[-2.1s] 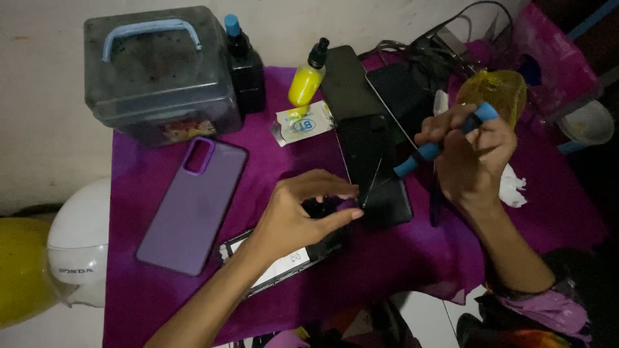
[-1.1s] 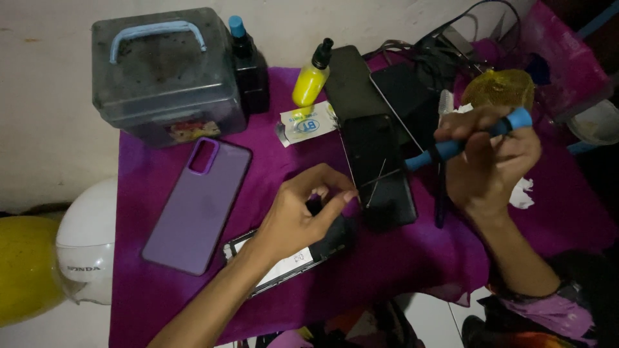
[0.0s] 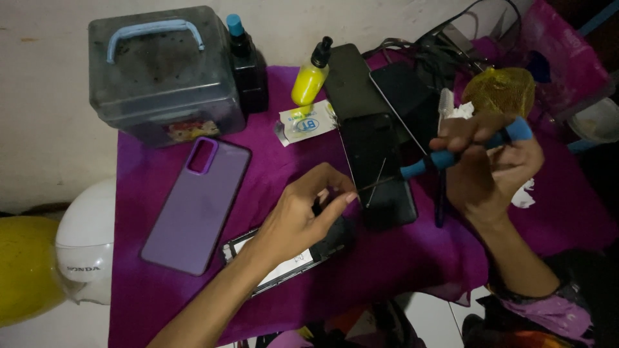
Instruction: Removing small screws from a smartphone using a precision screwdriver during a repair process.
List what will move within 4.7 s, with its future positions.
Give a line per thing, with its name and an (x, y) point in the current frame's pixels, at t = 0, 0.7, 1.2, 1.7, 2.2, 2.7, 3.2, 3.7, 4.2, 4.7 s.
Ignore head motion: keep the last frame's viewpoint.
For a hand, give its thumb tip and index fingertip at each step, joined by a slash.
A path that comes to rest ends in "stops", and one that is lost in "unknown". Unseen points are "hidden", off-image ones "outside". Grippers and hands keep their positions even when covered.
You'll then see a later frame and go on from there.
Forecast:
blue precision screwdriver: (450, 158) (451, 163) (451, 161) (450, 161) (447, 160) (459, 171) (422, 207) (417, 211) (412, 215) (408, 222)
left hand: (352, 196)/(353, 192) (345, 185)/(349, 191) (343, 185)/(348, 189) (343, 185)/(347, 187) (345, 185)/(349, 187) (337, 180)/(350, 171) (345, 202)/(343, 213) (341, 252)/(351, 224) (342, 251)/(351, 226) (364, 255)/(365, 244)
right hand: (468, 146)/(472, 136) (511, 157)/(479, 141) (473, 149)/(484, 141) (472, 154)/(484, 141) (467, 152)/(479, 142) (519, 147)/(482, 151) (423, 203)/(434, 195) (415, 207)/(423, 203) (405, 213)/(421, 214) (393, 240)/(407, 215)

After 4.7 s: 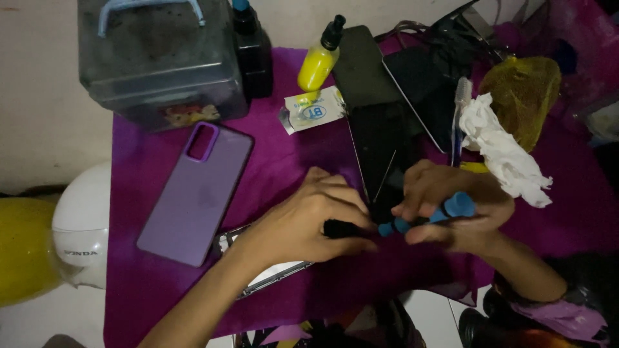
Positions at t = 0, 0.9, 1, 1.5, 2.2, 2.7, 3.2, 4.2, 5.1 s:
blue precision screwdriver: (420, 219) (409, 220) (411, 217) (411, 207) (399, 214) (388, 214) (392, 213) (402, 212) (416, 219)
left hand: (371, 252)/(372, 241) (383, 255)/(377, 228) (380, 238)/(375, 224) (373, 234)/(381, 215) (370, 231)/(365, 224) (371, 236)/(366, 225) (369, 234)/(372, 222) (383, 243)/(389, 208) (377, 231)/(386, 218)
right hand: (402, 237)/(419, 212) (460, 204)/(428, 217) (424, 208)/(412, 220) (398, 224)/(400, 195) (361, 249)/(430, 225) (400, 233)/(433, 225) (363, 230)/(377, 198) (379, 232)/(393, 199) (402, 233)/(391, 214)

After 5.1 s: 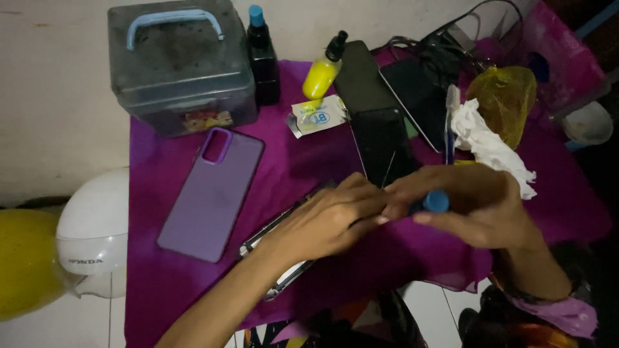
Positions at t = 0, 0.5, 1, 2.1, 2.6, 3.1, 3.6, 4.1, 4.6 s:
blue precision screwdriver: (420, 205) (414, 203) (399, 191) (414, 192) (408, 193) (405, 187) (464, 138) (450, 148) (448, 152)
left hand: (383, 221)/(390, 209) (386, 222)/(384, 213) (377, 215)/(385, 200) (382, 213)/(389, 195) (385, 220)/(394, 189) (378, 212)/(378, 211) (378, 204)/(393, 186) (361, 187)/(362, 181) (343, 166)/(324, 193)
right hand: (408, 218)/(397, 201) (406, 212)/(392, 196) (383, 199)/(387, 179) (392, 203)/(400, 190) (382, 208)/(399, 191) (393, 208)/(377, 191) (449, 135)/(461, 128) (443, 146)/(451, 142) (436, 144)/(440, 145)

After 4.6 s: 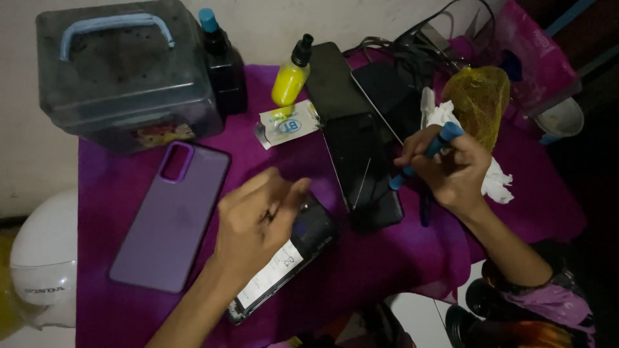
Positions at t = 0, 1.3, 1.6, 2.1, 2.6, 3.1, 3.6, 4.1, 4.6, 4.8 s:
blue precision screwdriver: (420, 160) (438, 149) (420, 155) (421, 157) (436, 176) (439, 182) (442, 188) (423, 158) (384, 153) (397, 163)
left hand: (307, 184)/(288, 214) (348, 230)/(356, 208) (350, 231)/(356, 218) (350, 226)/(354, 224) (348, 223)/(352, 216) (348, 226)/(353, 217) (350, 228)/(353, 211) (294, 181)/(296, 173) (302, 246)/(285, 211) (293, 251)/(288, 202)
right hand: (408, 153)/(412, 154) (453, 120)/(447, 128) (437, 135)/(433, 133) (437, 135)/(432, 133) (471, 180)/(449, 159) (443, 182)/(449, 169) (452, 211)/(470, 167) (425, 143)/(430, 142) (390, 136)/(390, 135) (444, 132)/(402, 150)

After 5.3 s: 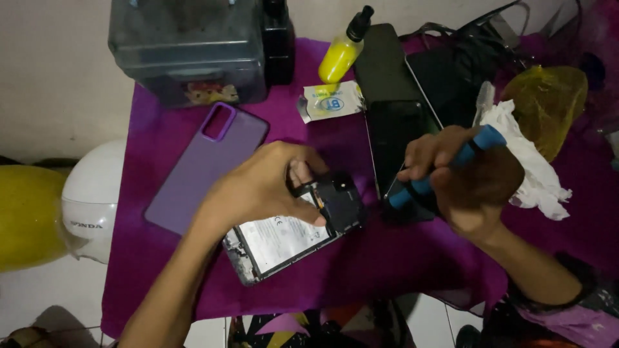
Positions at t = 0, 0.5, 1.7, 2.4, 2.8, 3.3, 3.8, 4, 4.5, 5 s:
blue precision screwdriver: (437, 174) (450, 176) (420, 210) (410, 206) (408, 204) (407, 205) (409, 207) (411, 209) (411, 212) (413, 215)
left hand: (321, 228)/(323, 186) (320, 228)/(314, 198) (323, 217)/(324, 185) (321, 211)/(324, 181) (321, 211)/(318, 193) (320, 211)/(322, 181) (320, 211)/(322, 179) (319, 211)/(326, 185) (320, 212)/(324, 182) (321, 212)/(321, 177)
right hand: (431, 168)/(438, 165) (449, 181)/(453, 165) (431, 216)/(412, 215) (395, 214)/(406, 199) (392, 210)/(406, 195) (389, 213)/(404, 196) (391, 220)/(405, 202) (394, 222)/(406, 207) (395, 219)/(423, 206) (404, 219)/(496, 195)

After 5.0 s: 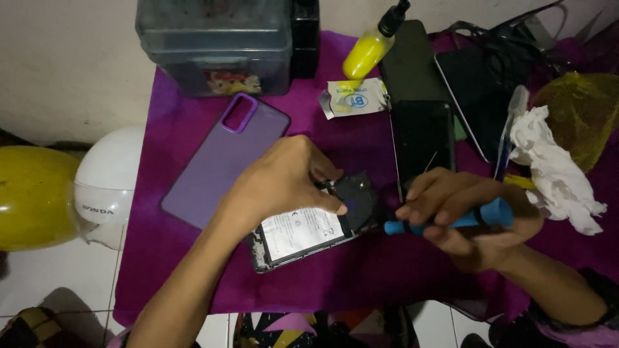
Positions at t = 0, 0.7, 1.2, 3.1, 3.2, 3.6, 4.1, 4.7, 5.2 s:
blue precision screwdriver: (441, 222) (449, 218) (483, 215) (506, 229) (508, 227) (499, 221) (441, 209) (432, 209) (429, 210)
left hand: (339, 212)/(339, 176) (353, 219)/(353, 196) (361, 239)/(359, 224) (364, 248)/(376, 208) (360, 243)/(368, 211) (351, 237)/(362, 217) (341, 211)/(352, 199) (351, 217)/(348, 198) (352, 218)/(348, 199)
right hand: (428, 225)/(543, 207) (443, 220)/(526, 220) (477, 218)/(501, 206) (561, 234)/(561, 220) (588, 232)/(524, 216) (597, 231)/(511, 215) (478, 220)/(434, 204) (455, 209)/(424, 205) (436, 213)/(419, 205)

